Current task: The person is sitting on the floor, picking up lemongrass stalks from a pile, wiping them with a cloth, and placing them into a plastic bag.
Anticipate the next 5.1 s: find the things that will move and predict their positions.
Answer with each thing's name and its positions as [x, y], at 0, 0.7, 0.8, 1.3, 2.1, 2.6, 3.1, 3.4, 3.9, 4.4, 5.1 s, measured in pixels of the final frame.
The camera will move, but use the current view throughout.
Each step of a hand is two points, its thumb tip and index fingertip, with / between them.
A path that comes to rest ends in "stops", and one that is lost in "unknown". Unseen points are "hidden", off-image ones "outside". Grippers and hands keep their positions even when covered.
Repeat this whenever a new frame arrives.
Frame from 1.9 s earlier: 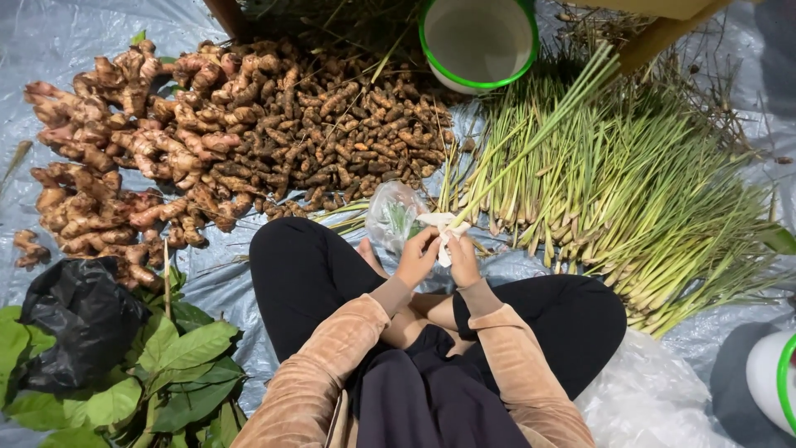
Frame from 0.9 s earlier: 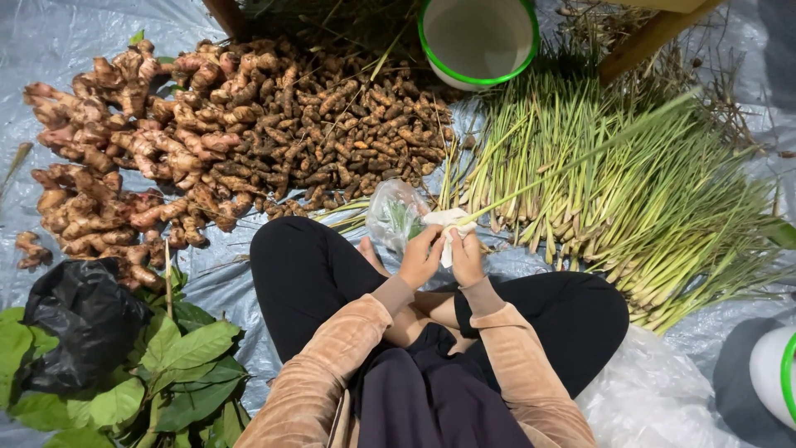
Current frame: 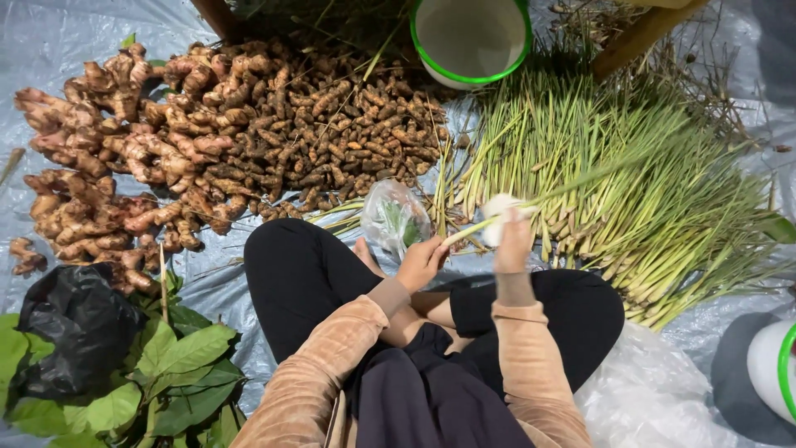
white cloth: [504, 213] [438, 231] [438, 231] [529, 219] [511, 225] [576, 226] [681, 247] [667, 252] [445, 240] [438, 236] [427, 249]
lemongrass stalk: [553, 194] [535, 139] [535, 140] [570, 207] [553, 208] [580, 233] [576, 258] [505, 199] [528, 180] [533, 137] [378, 154]
left hand: [446, 245]/[441, 258] [422, 251]/[435, 230] [422, 250]/[436, 235] [453, 260]/[451, 272] [455, 262]/[461, 255] [457, 263]/[452, 275] [449, 267]/[449, 269] [431, 245]/[437, 247] [426, 256]/[441, 244] [422, 247]/[434, 241] [409, 236]/[419, 241]
right hand: [509, 208]/[510, 202] [434, 236]/[435, 225] [439, 234]/[439, 223] [550, 210]/[553, 203] [531, 219]/[527, 212] [605, 222]/[607, 214] [706, 251]/[707, 247] [691, 268]/[687, 240] [455, 233]/[448, 231] [437, 240]/[434, 241] [419, 256]/[425, 261]

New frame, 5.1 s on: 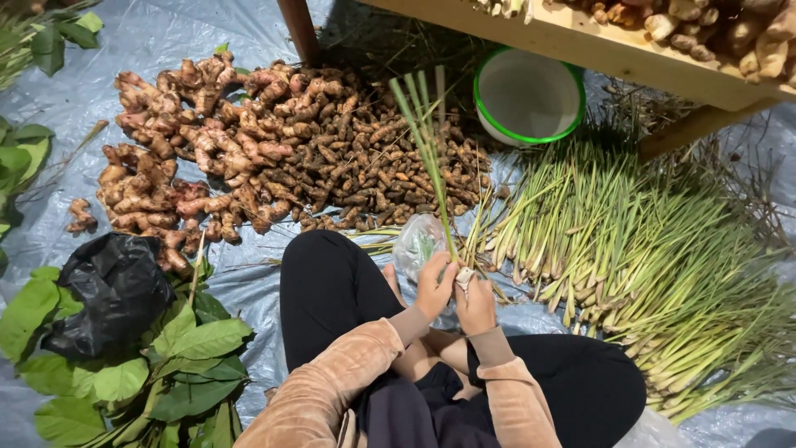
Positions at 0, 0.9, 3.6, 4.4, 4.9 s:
white cloth: [465, 277] [471, 280] [488, 267] outside [701, 380]
lemongrass stalk: [437, 180] [451, 162] hidden hidden hidden
left hand: [453, 261]/[461, 268] [460, 265]/[469, 267] [429, 1]/outside [478, 275]/[485, 266] [469, 275]/[479, 272]
right hand: [456, 283]/[461, 289] [459, 284]/[464, 291] [481, 258]/[486, 283] outside [692, 375]/[690, 386]

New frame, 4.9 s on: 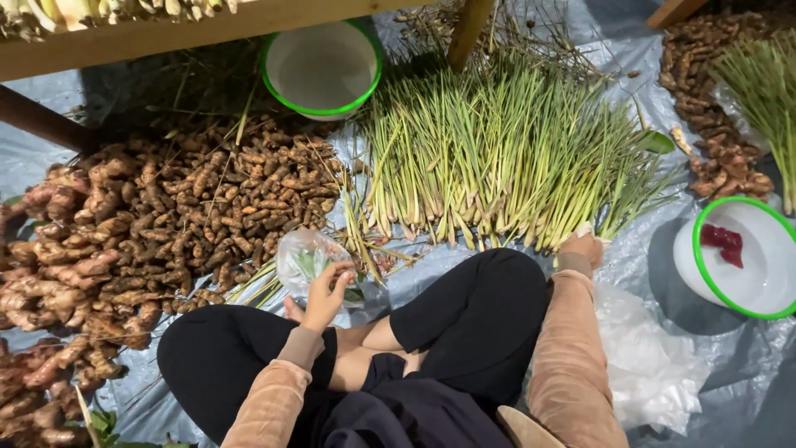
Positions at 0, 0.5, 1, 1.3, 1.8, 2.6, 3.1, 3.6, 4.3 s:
white cloth: [585, 231] [536, 195] [381, 252] [374, 259] [370, 264] [381, 252] [463, 208] [378, 247] [384, 247]
lemongrass stalk: hidden [575, 156] [412, 113] [456, 123] [465, 130] [442, 155] [473, 206] [434, 146] [426, 144]
left hand: [346, 273]/[354, 264] [355, 271]/[361, 263] [347, 268]/[354, 262] [356, 273]/[359, 267] [354, 275]/[344, 263] [363, 278]/[364, 274] [375, 286]/[377, 290] [363, 277]/[365, 286] [357, 280]/[354, 278]
right hand: [576, 232]/[581, 240] [560, 185]/[538, 186] [391, 251]/[381, 248] [382, 260]/[370, 261] [370, 265]/[367, 260] [393, 244]/[384, 242] [480, 200]/[474, 192] [386, 248]/[380, 243] [381, 250]/[381, 238]

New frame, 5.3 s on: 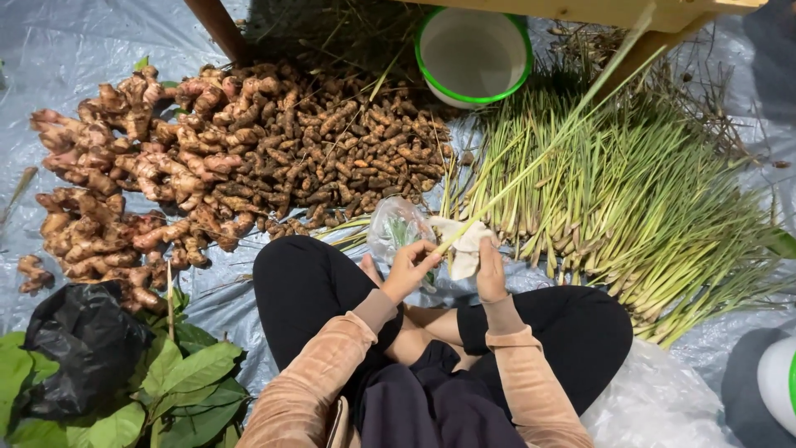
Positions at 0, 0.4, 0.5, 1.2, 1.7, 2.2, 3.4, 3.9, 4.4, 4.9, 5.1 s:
white cloth: [465, 245] [453, 245] [452, 249] [451, 255] [445, 263] [439, 263] [523, 246] [542, 244] [499, 246] [510, 247] [507, 245]
lemongrass stalk: [537, 159] [540, 161] [540, 158] [520, 158] [474, 151] [388, 151] [565, 220] [555, 202] [547, 202] [543, 196] [537, 190]
left hand: [440, 255]/[442, 256] [445, 260]/[443, 259] [443, 261]/[441, 260] [435, 258]/[437, 272] [428, 255]/[441, 243] [414, 244]/[423, 244] [450, 284]/[448, 289] [444, 273]/[452, 282] [442, 271]/[451, 274] [440, 266]/[450, 272] [438, 263]/[450, 270]
right hand: [489, 247]/[473, 238] [460, 251]/[450, 249] [452, 254]/[443, 250] [440, 262]/[433, 270] [431, 275]/[436, 258] [430, 272]/[438, 259] [542, 241]/[547, 231] [565, 239]/[562, 233] [502, 237]/[503, 233] stops

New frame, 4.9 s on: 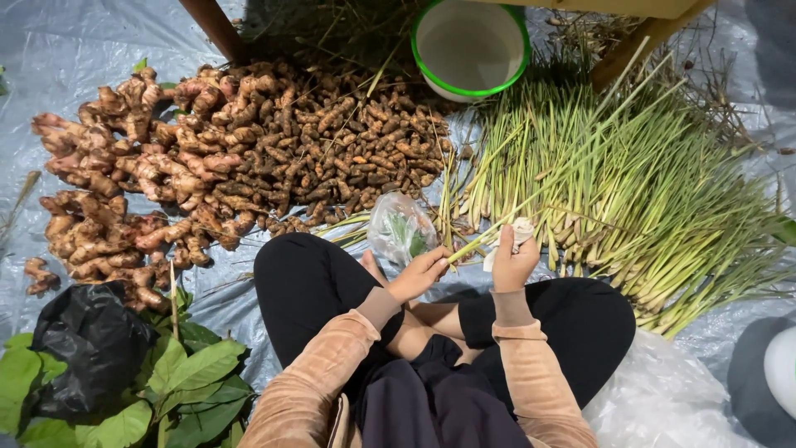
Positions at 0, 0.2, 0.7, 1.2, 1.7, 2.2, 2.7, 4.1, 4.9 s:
white cloth: [514, 238] [511, 236] [505, 235] [491, 241] [483, 245] [548, 247] [484, 240] [544, 251] [460, 255]
lemongrass stalk: [547, 187] [541, 180] [500, 141] [464, 128] [462, 131] [397, 111] [437, 121] [559, 252] [536, 166]
strip of lemongrass outer leaf: hidden hidden [506, 225] [502, 231] [494, 241] [526, 242] [436, 282] stops
left hand: [444, 257]/[453, 263] [442, 255]/[454, 261] [438, 250]/[452, 250] [426, 238]/[437, 237] [415, 228]/[425, 228] [399, 217]/[407, 216] [412, 223]/[421, 225] [443, 277]/[441, 287] [431, 253]/[435, 260]
right hand: [505, 227]/[506, 229] [509, 227]/[509, 227] [510, 227]/[511, 222] [490, 236]/[495, 232] [474, 250]/[481, 246] [549, 240]/[553, 233] [484, 247]/[482, 244] [578, 244]/[564, 237] [460, 258]/[457, 245]

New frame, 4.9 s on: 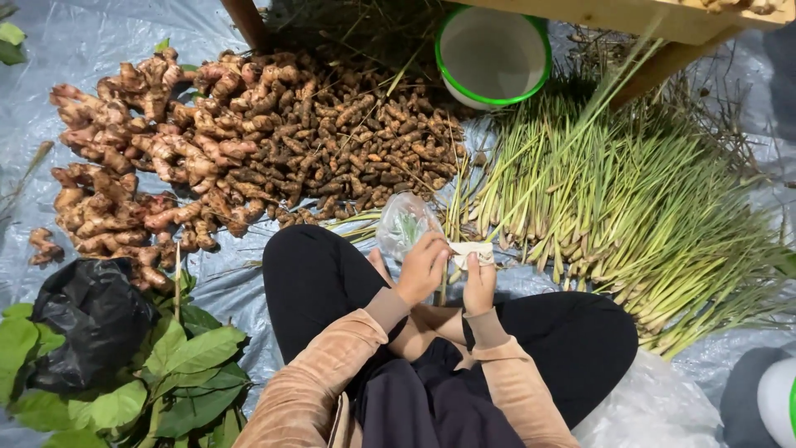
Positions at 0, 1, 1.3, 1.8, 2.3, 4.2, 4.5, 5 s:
white cloth: [471, 254] [438, 264] [434, 271] [465, 258] [458, 264] [453, 248] [485, 240] outside
lemongrass stalk: [553, 168] [397, 137] [389, 128] [473, 117] [361, 109] hidden hidden hidden
left hand: [445, 250]/[449, 256] [417, 226]/[425, 241] [413, 223]/[417, 234] [450, 252]/[462, 231] [423, 229]/[434, 223] unknown
right hand: [472, 256]/[469, 244] [430, 273]/[426, 271] [435, 276]/[425, 274] [456, 271]/[452, 255] [461, 268]/[450, 275] [457, 251]/[448, 260] [482, 238]/[475, 240] outside/[793, 334]

